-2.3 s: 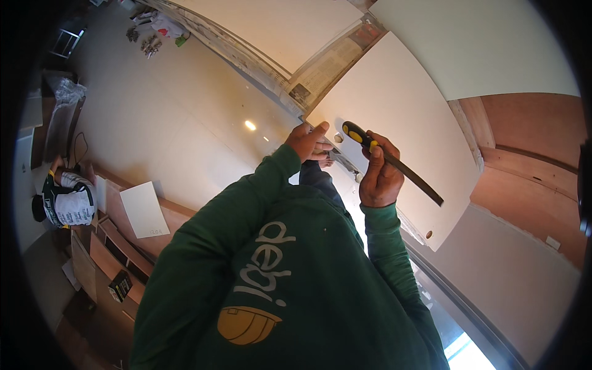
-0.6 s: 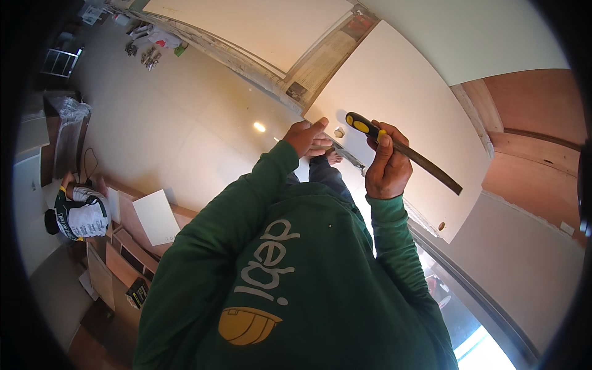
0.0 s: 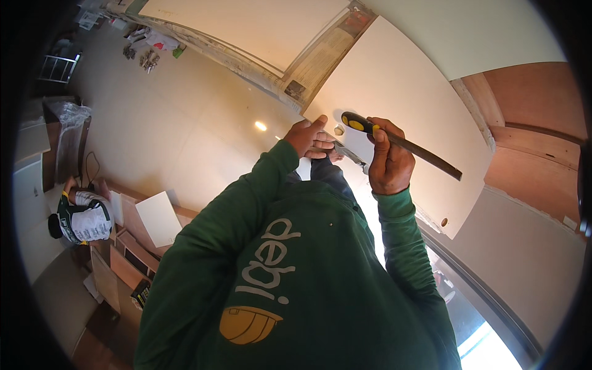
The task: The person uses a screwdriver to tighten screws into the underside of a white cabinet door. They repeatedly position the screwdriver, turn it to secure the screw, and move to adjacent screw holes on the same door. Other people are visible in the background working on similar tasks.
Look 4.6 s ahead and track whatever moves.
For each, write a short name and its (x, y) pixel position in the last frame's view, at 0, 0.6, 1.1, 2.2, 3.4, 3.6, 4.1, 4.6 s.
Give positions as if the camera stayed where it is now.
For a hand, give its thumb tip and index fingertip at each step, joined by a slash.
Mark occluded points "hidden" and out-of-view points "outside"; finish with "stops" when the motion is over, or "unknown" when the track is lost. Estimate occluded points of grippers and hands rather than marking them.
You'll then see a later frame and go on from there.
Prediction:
metal file with black and yellow handle: (402, 142) (398, 141) (388, 139) (402, 145) (387, 146) (429, 140) (404, 162) (381, 187)
left hand: (326, 116)/(326, 129) (327, 115)/(327, 128) (327, 114)/(326, 127) (326, 115)/(325, 129) (325, 117)/(325, 131) (321, 114)/(318, 126) (325, 117)/(316, 122) (332, 125)/(324, 131)
right hand: (377, 133)/(372, 125) (374, 132)/(370, 124) (370, 131)/(368, 123) (377, 132)/(375, 123) (370, 138)/(368, 132) (412, 137)/(416, 118) (403, 150)/(400, 138) (369, 176)/(363, 153)

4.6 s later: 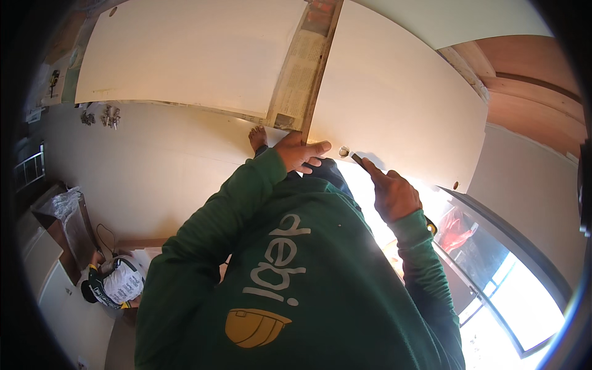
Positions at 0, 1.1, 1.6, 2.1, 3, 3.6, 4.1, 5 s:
metal file with black and yellow handle: (393, 191) (392, 188) (387, 198) (382, 197) (400, 192) (360, 204) (357, 210) (350, 215)
right hand: (380, 184)/(368, 161) (377, 176)/(371, 161) (374, 188)/(367, 157) (367, 182)/(359, 164) (379, 180)/(370, 161) (355, 186)/(361, 162) (352, 185)/(356, 163) (349, 182)/(349, 178)

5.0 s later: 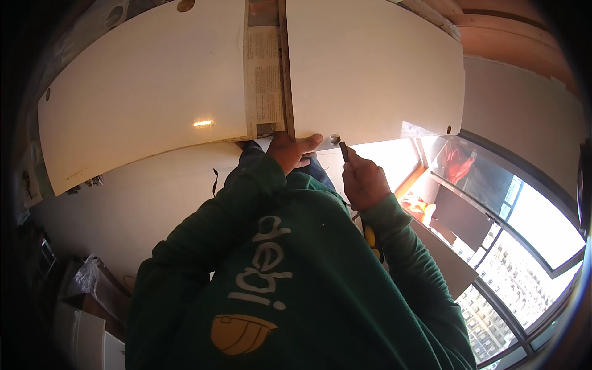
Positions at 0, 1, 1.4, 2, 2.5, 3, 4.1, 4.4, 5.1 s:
metal file with black and yellow handle: (359, 196) (346, 197) (361, 195) (354, 193) (350, 192) (354, 185) (385, 178) (386, 171) (392, 144)
left hand: (320, 137)/(315, 135) (320, 141)/(316, 139) (316, 140)/(308, 137) (321, 148)/(313, 142) (320, 150)/(311, 141) (319, 149)/(310, 139) (321, 146)/(311, 138) (322, 144)/(312, 138) (322, 140)/(312, 129)
right hand: (348, 166)/(347, 160) (336, 166)/(334, 169) (346, 171)/(340, 163) (342, 164)/(335, 158) (338, 163)/(327, 162) (342, 166)/(342, 166) (359, 164)/(349, 149) (360, 163)/(348, 145) (365, 147)/(358, 147)

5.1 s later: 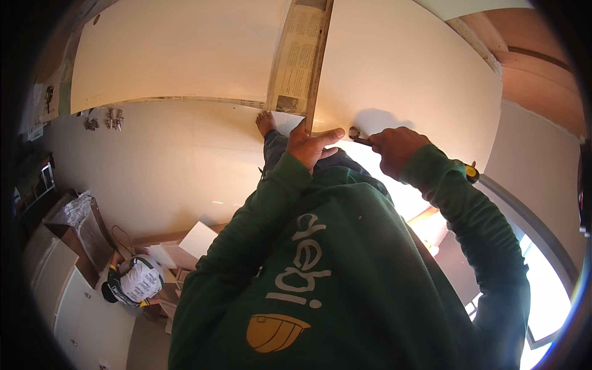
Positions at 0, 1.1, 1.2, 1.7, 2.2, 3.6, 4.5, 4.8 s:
metal file with black and yellow handle: (413, 155) (415, 133) (414, 132) (414, 131) (422, 125) (416, 111) (430, 109) (422, 105)
left hand: (341, 132)/(335, 121) (370, 138)/(356, 124) (369, 137)/(355, 124) (372, 137)/(355, 125) (374, 136)/(357, 124) stops
right hand: (384, 150)/(377, 150) (380, 135)/(399, 136) (379, 134)/(399, 135) (379, 131)/(397, 131) (383, 130)/(400, 128) (384, 128)/(396, 125) (395, 122)/(404, 117) (386, 123)/(380, 117)

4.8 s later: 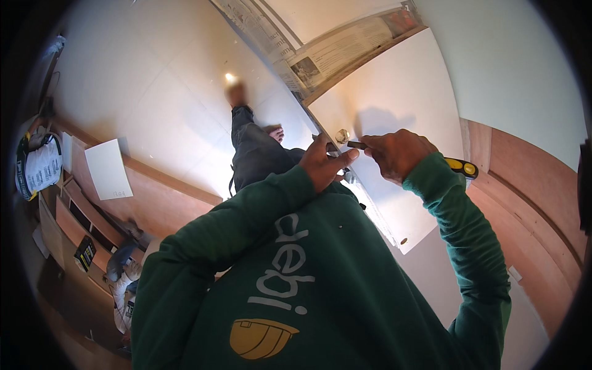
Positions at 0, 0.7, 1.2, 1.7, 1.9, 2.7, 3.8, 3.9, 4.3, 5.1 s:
metal file with black and yellow handle: (413, 156) (414, 148) (411, 149) (409, 161) (411, 160) (414, 153) (422, 144) (418, 146) (417, 141) (429, 166)
left hand: (357, 153)/(343, 141) (354, 148)/(340, 137) (356, 151)/(338, 142) (357, 151)/(340, 139) (360, 149)/(342, 138) (359, 147)/(343, 139) (360, 149)/(340, 136) (360, 147)/(340, 135) (360, 142)/(341, 137) (334, 146)/(308, 127)
right hand: (373, 151)/(368, 144) (381, 153)/(377, 150) (376, 147)/(373, 146) (372, 149)/(369, 150) (374, 148)/(370, 151) (374, 149)/(377, 149) (383, 143)/(382, 138) (380, 144)/(379, 139) (381, 142)/(378, 138) (398, 152)/(397, 140)

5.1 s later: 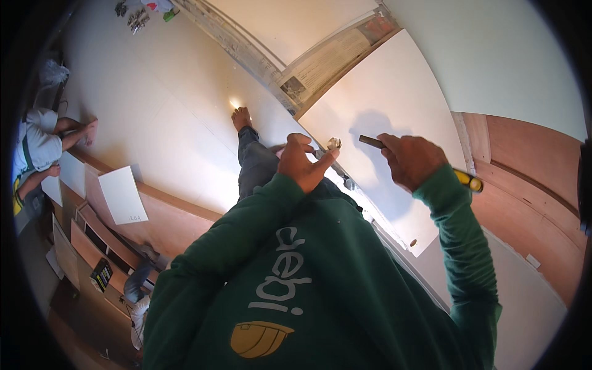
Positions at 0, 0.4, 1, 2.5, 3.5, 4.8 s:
metal file with black and yellow handle: (422, 162) (375, 209) (324, 208) (277, 187) (274, 255) (243, 187)
left hand: (331, 155)/(306, 140) (315, 125)/(314, 110) (316, 131)/(294, 131) (308, 131)/(286, 139) (314, 125)/(297, 128) (309, 127)/(289, 133)
right hand: (390, 152)/(388, 141) (367, 197)/(368, 180) (329, 182)/(325, 188) (302, 155)/(286, 160) (325, 243)/(313, 226) (266, 155)/(265, 158)

